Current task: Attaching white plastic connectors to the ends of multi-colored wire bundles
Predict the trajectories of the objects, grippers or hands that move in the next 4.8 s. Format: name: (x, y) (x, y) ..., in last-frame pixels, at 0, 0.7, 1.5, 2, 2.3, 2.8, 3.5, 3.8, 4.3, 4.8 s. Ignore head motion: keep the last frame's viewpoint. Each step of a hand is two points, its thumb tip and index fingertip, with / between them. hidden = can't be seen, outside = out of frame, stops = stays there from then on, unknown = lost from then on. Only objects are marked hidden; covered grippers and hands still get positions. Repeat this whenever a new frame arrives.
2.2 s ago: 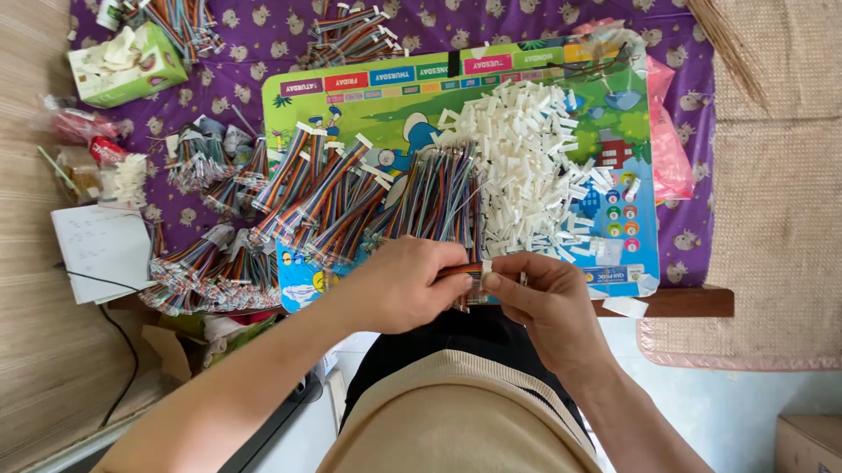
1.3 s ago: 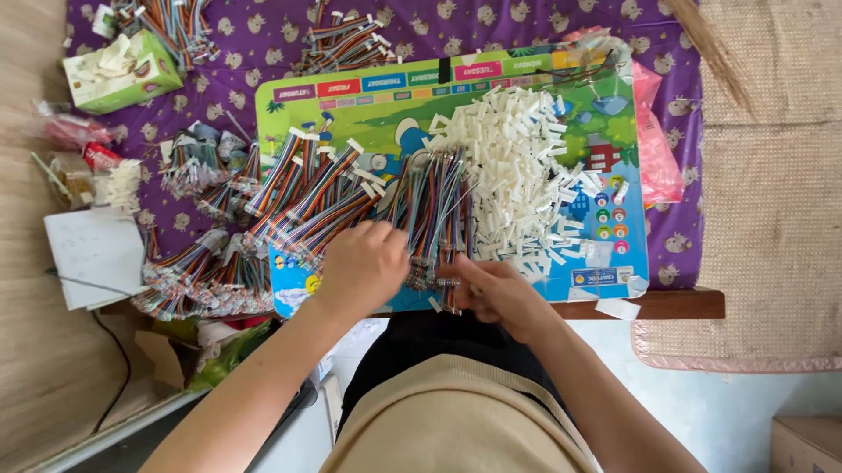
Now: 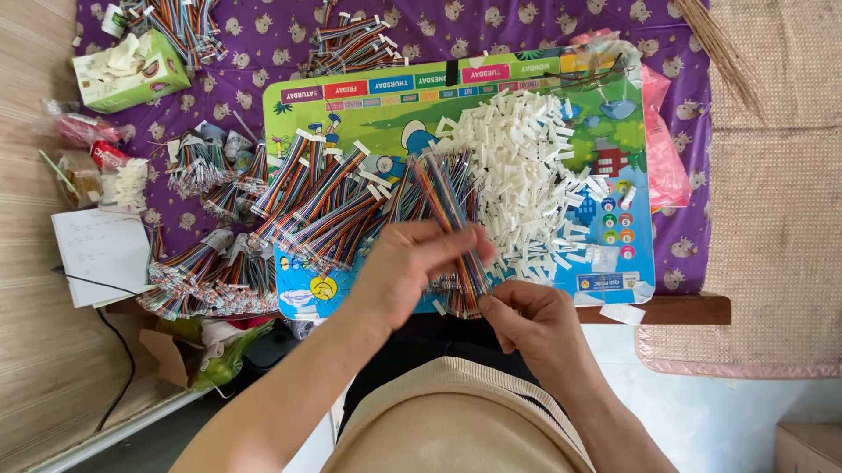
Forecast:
multi-colored wire bundle: (451, 226) (453, 302) (445, 309) (433, 313) (422, 294) (416, 315) (408, 318) stops
white plastic connector: hidden hidden hidden hidden (517, 263) (491, 286) (490, 300) stops
left hand: (474, 238)/(488, 233) (497, 253)/(499, 269) (492, 280)/(496, 277) (494, 276)/(498, 277) (479, 266)/(482, 266) (478, 306)/(483, 306) (475, 319)/(477, 318) stops
right hand: (482, 298)/(493, 331) (520, 247)/(501, 251) (495, 230)/(481, 249) (495, 240)/(479, 245) (525, 259)/(498, 220) (492, 311)/(476, 285) (503, 306)/(487, 288) stops

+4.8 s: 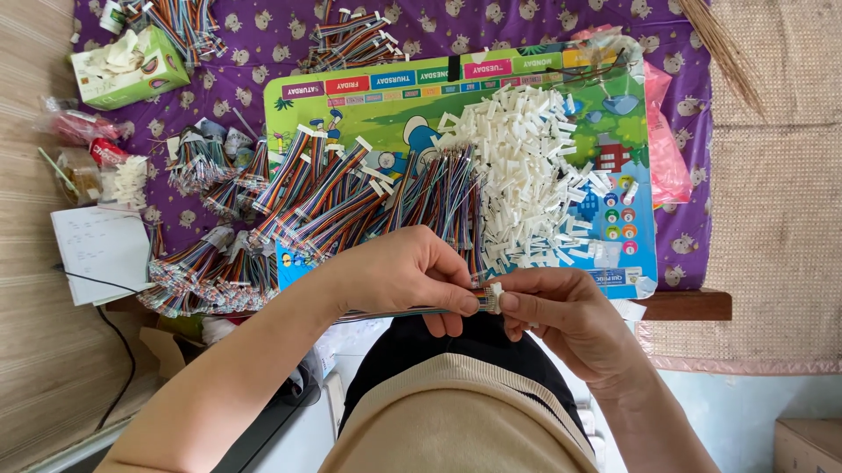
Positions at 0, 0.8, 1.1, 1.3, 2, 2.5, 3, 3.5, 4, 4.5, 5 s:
multi-colored wire bundle: (408, 311) (412, 302) (411, 297) (410, 296) (411, 291) (341, 225) hidden hidden hidden hidden hidden
multi-colored wire bundle: hidden hidden hidden hidden hidden hidden (446, 230) (448, 199) (436, 205) (443, 292) (457, 314)
white plastic connector: (495, 297) (489, 283) (490, 282) (488, 283) (484, 276) (380, 189) hidden hidden hidden hidden hidden
left hand: (474, 310)/(482, 311) (476, 301)/(475, 311) (480, 299)/(478, 314) (468, 296)/(463, 318) (457, 280)/(450, 303) (397, 228)/(381, 224) (403, 207)/(400, 211) (464, 249)/(479, 245) (467, 243)/(482, 249) (488, 239)/(491, 253) (494, 286)/(500, 285)
right hand: (508, 305)/(496, 284) (490, 293)/(488, 282) (492, 292)/(488, 281) (487, 294)/(488, 284) (488, 285)/(484, 275) (515, 259)/(502, 253) (453, 263)/(443, 260) (451, 258)/(444, 263) (464, 276)/(462, 286) (515, 241)/(490, 247) (504, 236)/(491, 266)

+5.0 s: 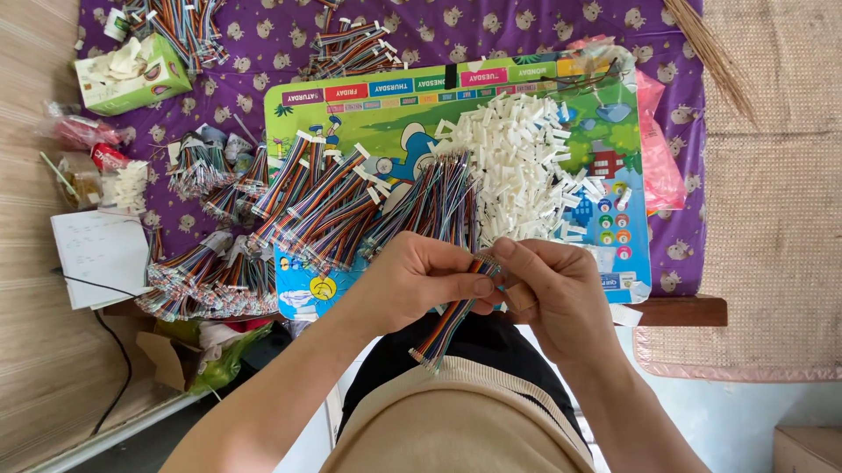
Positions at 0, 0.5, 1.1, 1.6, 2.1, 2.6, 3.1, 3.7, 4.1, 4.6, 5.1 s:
multi-colored wire bundle: (453, 315) (450, 318) (444, 318) (430, 300) (421, 307) (418, 319) (407, 314) (408, 311) (407, 309) (409, 303) (404, 300)
white plastic connector: hidden hidden hidden (513, 280) (491, 289) (483, 292) (491, 300) (493, 298) (491, 301) (487, 285) (479, 295)
left hand: (489, 289)/(496, 287) (488, 290)/(495, 287) (487, 294)/(491, 291) (475, 271)/(481, 273) (477, 312)/(484, 310) (484, 335)/(487, 336) (473, 318)/(476, 319) (472, 315)/(481, 314) (471, 312)/(482, 313) (473, 302)/(472, 315) (466, 304)/(463, 326)
right hand: (500, 239)/(487, 269) (505, 242)/(481, 265) (490, 256)/(478, 271) (514, 291)/(501, 219) (496, 287)/(490, 276) (484, 302)/(469, 282) (504, 306)/(486, 285) (505, 305)/(487, 284) (502, 309)/(491, 291) (487, 295)/(485, 284) (480, 304)/(474, 293)

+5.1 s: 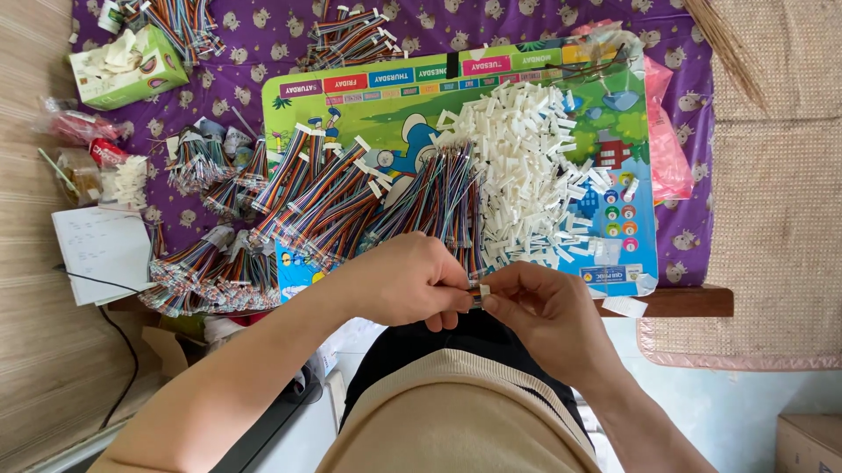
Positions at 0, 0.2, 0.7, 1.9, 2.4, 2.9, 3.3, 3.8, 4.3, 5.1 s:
multi-colored wire bundle: (408, 297) (417, 289) (417, 281) hidden hidden hidden hidden hidden hidden hidden
pile of multi-colored wires without connectors: (435, 206) (435, 206) (435, 206) (435, 206) (435, 206) (435, 206) (450, 214) (463, 204) (456, 208) (456, 208)
white plastic connector: (484, 292) (492, 276) (475, 270) hidden hidden hidden hidden hidden hidden hidden
handful of white plastic connectors: hidden hidden hidden hidden hidden hidden (550, 223) (563, 224) (569, 238) (556, 251)
left hand: (471, 301)/(468, 323) (483, 290)/(467, 318) (462, 284)/(450, 289) (413, 236)/(406, 214) (419, 237)/(400, 222) (446, 227)/(395, 200) (452, 221)/(404, 194) (501, 262)/(482, 193) (393, 227)/(401, 219) (409, 235)/(409, 224)
right hand: (485, 300)/(479, 289) (489, 286)/(488, 275) (470, 280)/(471, 270) (503, 240)/(544, 204) (510, 234)/(525, 224) (515, 226)/(527, 227) (516, 223)/(527, 229) (578, 186)/(558, 200) (594, 195)/(565, 211) (561, 196)/(538, 198)

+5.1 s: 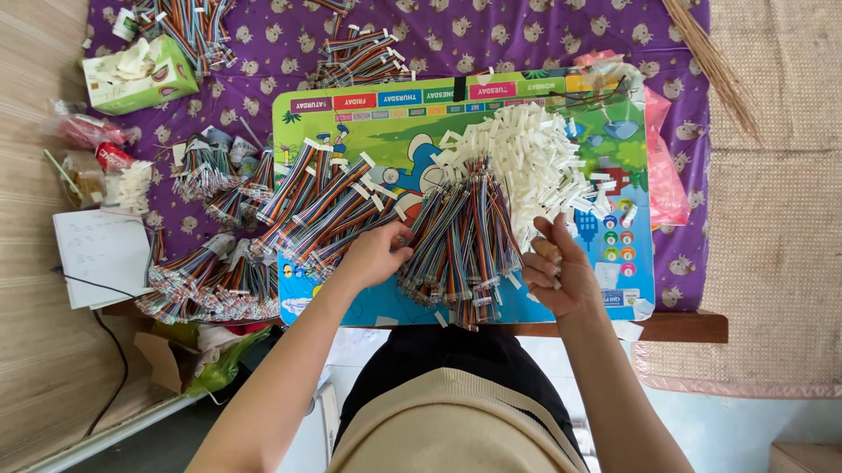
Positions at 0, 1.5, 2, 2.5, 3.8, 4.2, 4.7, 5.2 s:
multi-colored wire bundle: hidden (447, 258) (452, 323) (453, 326) (453, 324) (450, 329) (446, 332) (441, 336)
handful of white plastic connectors: (555, 273) hidden (542, 302) (539, 310) (529, 310) (522, 311) (519, 310) (516, 309)
left hand: (412, 252)/(411, 241) (446, 199)/(463, 196) (499, 284)/(502, 294) (502, 289)/(503, 307) (491, 282)/(496, 299) (494, 291)/(493, 308) (489, 299)/(487, 304) (491, 305)/(489, 313)
right hand: (562, 221)/(539, 221) (465, 339)/(459, 341) (509, 251)/(486, 254) (505, 258)/(498, 270) (497, 250)/(498, 282) (491, 253)/(492, 291) (462, 263)/(459, 280) (465, 268)/(461, 270)

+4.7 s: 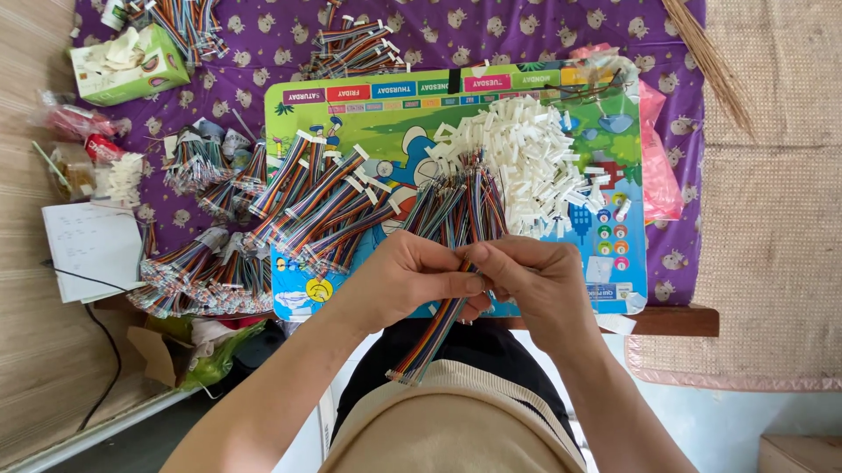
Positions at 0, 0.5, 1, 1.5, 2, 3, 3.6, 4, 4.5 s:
multi-colored wire bundle: (441, 322) (436, 326) (427, 294) (419, 297) (413, 301) (399, 312) (398, 310) (398, 303) (399, 295)
white plastic connector: hidden hidden hidden (489, 255) (487, 279) (480, 291) (478, 292) (469, 287) (470, 286)
handful of white plastic connectors: (514, 301) (511, 299) (508, 298) (519, 293) (533, 291) (535, 307) (530, 300) (515, 288) (507, 289)
left hand: (484, 289)/(482, 294) (486, 294)/(484, 303) (482, 264)/(488, 267) (472, 275)/(481, 277) (476, 301)/(482, 303) (460, 306)/(466, 310) (458, 306)/(463, 315) (456, 301)/(457, 316) (454, 293)/(447, 320)
right hand: (457, 252)/(454, 269) (461, 258)/(457, 260) (492, 229)/(477, 257) (500, 268)/(468, 232) (494, 288)/(481, 276) (491, 301)/(478, 283) (486, 301)/(478, 288) (471, 297)/(470, 284) (474, 290)/(465, 285)

